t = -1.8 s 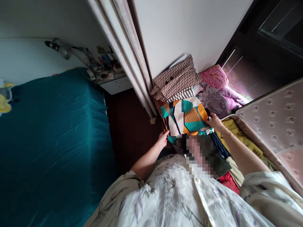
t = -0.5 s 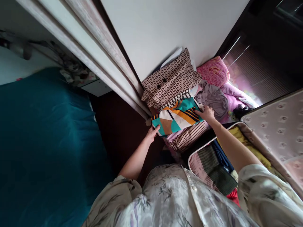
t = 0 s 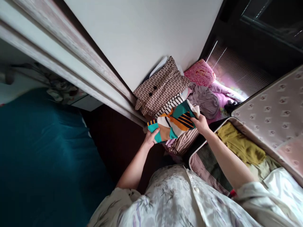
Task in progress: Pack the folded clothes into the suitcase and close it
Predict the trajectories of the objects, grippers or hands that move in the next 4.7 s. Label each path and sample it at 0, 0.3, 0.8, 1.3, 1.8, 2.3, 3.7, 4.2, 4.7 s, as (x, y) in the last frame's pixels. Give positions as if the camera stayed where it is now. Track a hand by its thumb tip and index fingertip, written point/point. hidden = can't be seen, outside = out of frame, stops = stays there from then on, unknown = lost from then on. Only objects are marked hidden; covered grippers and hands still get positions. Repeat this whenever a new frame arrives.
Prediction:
teal, orange and white geometric-print garment: (174, 123) (184, 135) (189, 146) (236, 175) (234, 178) (224, 182) (223, 185) stops
pink garment with thin dark stripes: (185, 141) (185, 141) (185, 141) (185, 141) (185, 141) (185, 141) (185, 141) (191, 136) (193, 136)
left hand: (160, 129)/(159, 126) (169, 137)/(167, 135) (172, 138)/(170, 133) (216, 150)/(215, 148) (210, 150)/(211, 149) (200, 152)/(202, 154) (182, 134)/(184, 132) (180, 148)/(188, 143) (182, 144)/(184, 145)
right hand: (191, 119)/(191, 116) (202, 136)/(202, 130) (213, 158)/(214, 148) (244, 192)/(245, 188) (244, 196)/(243, 189) (233, 203)/(232, 192) (219, 183)/(226, 175) (207, 169)/(207, 160) (205, 167)/(204, 158)

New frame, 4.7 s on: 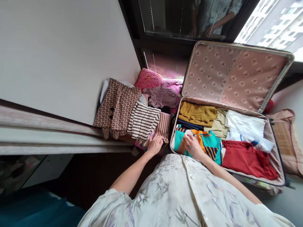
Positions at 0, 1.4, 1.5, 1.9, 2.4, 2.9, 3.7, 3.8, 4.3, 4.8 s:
pink garment with thin dark stripes: (163, 127) (209, 124) (210, 123) (207, 128) stops
white striped shirt with brown collar: (143, 122) (143, 122) (143, 122) (143, 122) (143, 122) (143, 121) (141, 114) (140, 107) (208, 129) (208, 132)
left hand: (161, 140)/(164, 139) (186, 131)/(189, 126) (190, 135)/(192, 127) (193, 140)/(193, 128) (133, 132)/(134, 133) (135, 128)/(135, 129) (136, 109)/(138, 113) (141, 105)/(142, 107) (201, 147)/(208, 134) (191, 127)/(188, 122)

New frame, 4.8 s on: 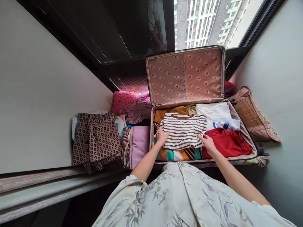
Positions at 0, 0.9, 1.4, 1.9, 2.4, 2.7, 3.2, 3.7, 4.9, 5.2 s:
white striped shirt with brown collar: (184, 131) (183, 131) (176, 110) (175, 134) (175, 141) (173, 138) stops
lilac top: (140, 146) (140, 146) (140, 146) (140, 146) (140, 146) (140, 146) (140, 146) (140, 146) (140, 152) (140, 153)
left hand: (168, 132)/(164, 128) (171, 146)/(176, 137) (159, 113)/(162, 107) (160, 154)/(168, 147) (160, 159)/(165, 159) (165, 158)/(167, 148) (156, 147)/(155, 140) (140, 155)/(130, 150) (139, 158)/(134, 155) (140, 158)/(134, 155)
right hand: (199, 136)/(198, 136) (201, 137)/(203, 136) (197, 112)/(199, 107) (198, 150)/(194, 139) (201, 150)/(197, 148) (185, 148)/(181, 139) (183, 153)/(179, 144) (152, 132)/(147, 127) (138, 142)/(134, 140) (140, 139)/(135, 138)

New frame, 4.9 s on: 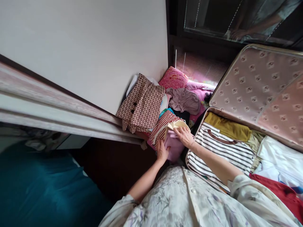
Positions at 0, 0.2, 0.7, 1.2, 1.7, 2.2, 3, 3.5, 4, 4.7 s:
lilac top: (174, 144) (174, 146) (173, 148) (208, 168) (205, 162) (204, 158) (241, 162) (263, 131) (263, 125) (263, 125)
left hand: (168, 146)/(165, 141) (168, 146)/(165, 141) (169, 146)/(164, 134) unknown
right hand: (178, 134)/(174, 129) (180, 131)/(175, 127) (180, 132)/(177, 129) (182, 146)/(179, 143) (196, 141)/(195, 137) (198, 150)/(198, 150) (233, 163)/(233, 159) (250, 140)/(260, 134) (220, 131)/(222, 126) (245, 136)/(243, 134)

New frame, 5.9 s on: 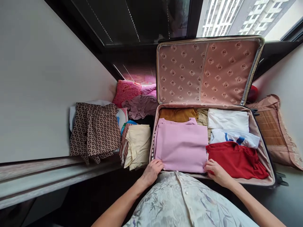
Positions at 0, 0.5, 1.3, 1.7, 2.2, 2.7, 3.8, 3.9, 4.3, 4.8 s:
lilac top: (181, 145) (182, 147) (181, 143) (180, 144) (180, 143) (180, 154) (178, 136) (178, 136) (180, 130) (179, 117)
left hand: (159, 167)/(165, 168) (164, 133)/(162, 129) (158, 129)/(159, 122) (167, 156)/(166, 146) (161, 164)/(168, 155) (154, 175)/(163, 171) (160, 148)/(167, 141) (159, 144)/(165, 138) (156, 130)/(161, 128) (165, 115)/(163, 106)
right hand: (209, 172)/(206, 176) (202, 134)/(203, 134) (199, 125)/(200, 123) (202, 153)/(201, 145) (206, 166)/(197, 157) (212, 180)/(202, 176) (196, 150)/(189, 139) (197, 149)/(189, 138) (203, 133)/(199, 131) (191, 114)/(194, 113)

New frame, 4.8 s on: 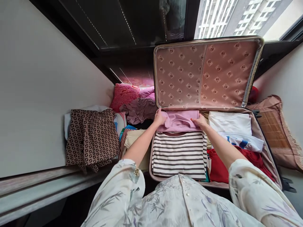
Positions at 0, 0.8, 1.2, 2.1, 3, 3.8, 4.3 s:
cream garment: (135, 140) (135, 140) (135, 140) (142, 149) (177, 153) stops
left hand: (165, 118)/(162, 110) (172, 131)/(170, 122) (172, 133)/(171, 125) (135, 166)/(131, 164) (148, 150)/(149, 149) (158, 171)/(159, 164) (169, 162)/(162, 159)
right hand: (191, 117)/(194, 115) (184, 132)/(184, 123) (185, 130)/(185, 122) (144, 139)/(140, 132) (193, 150)/(196, 152) (199, 155)/(201, 154) unknown

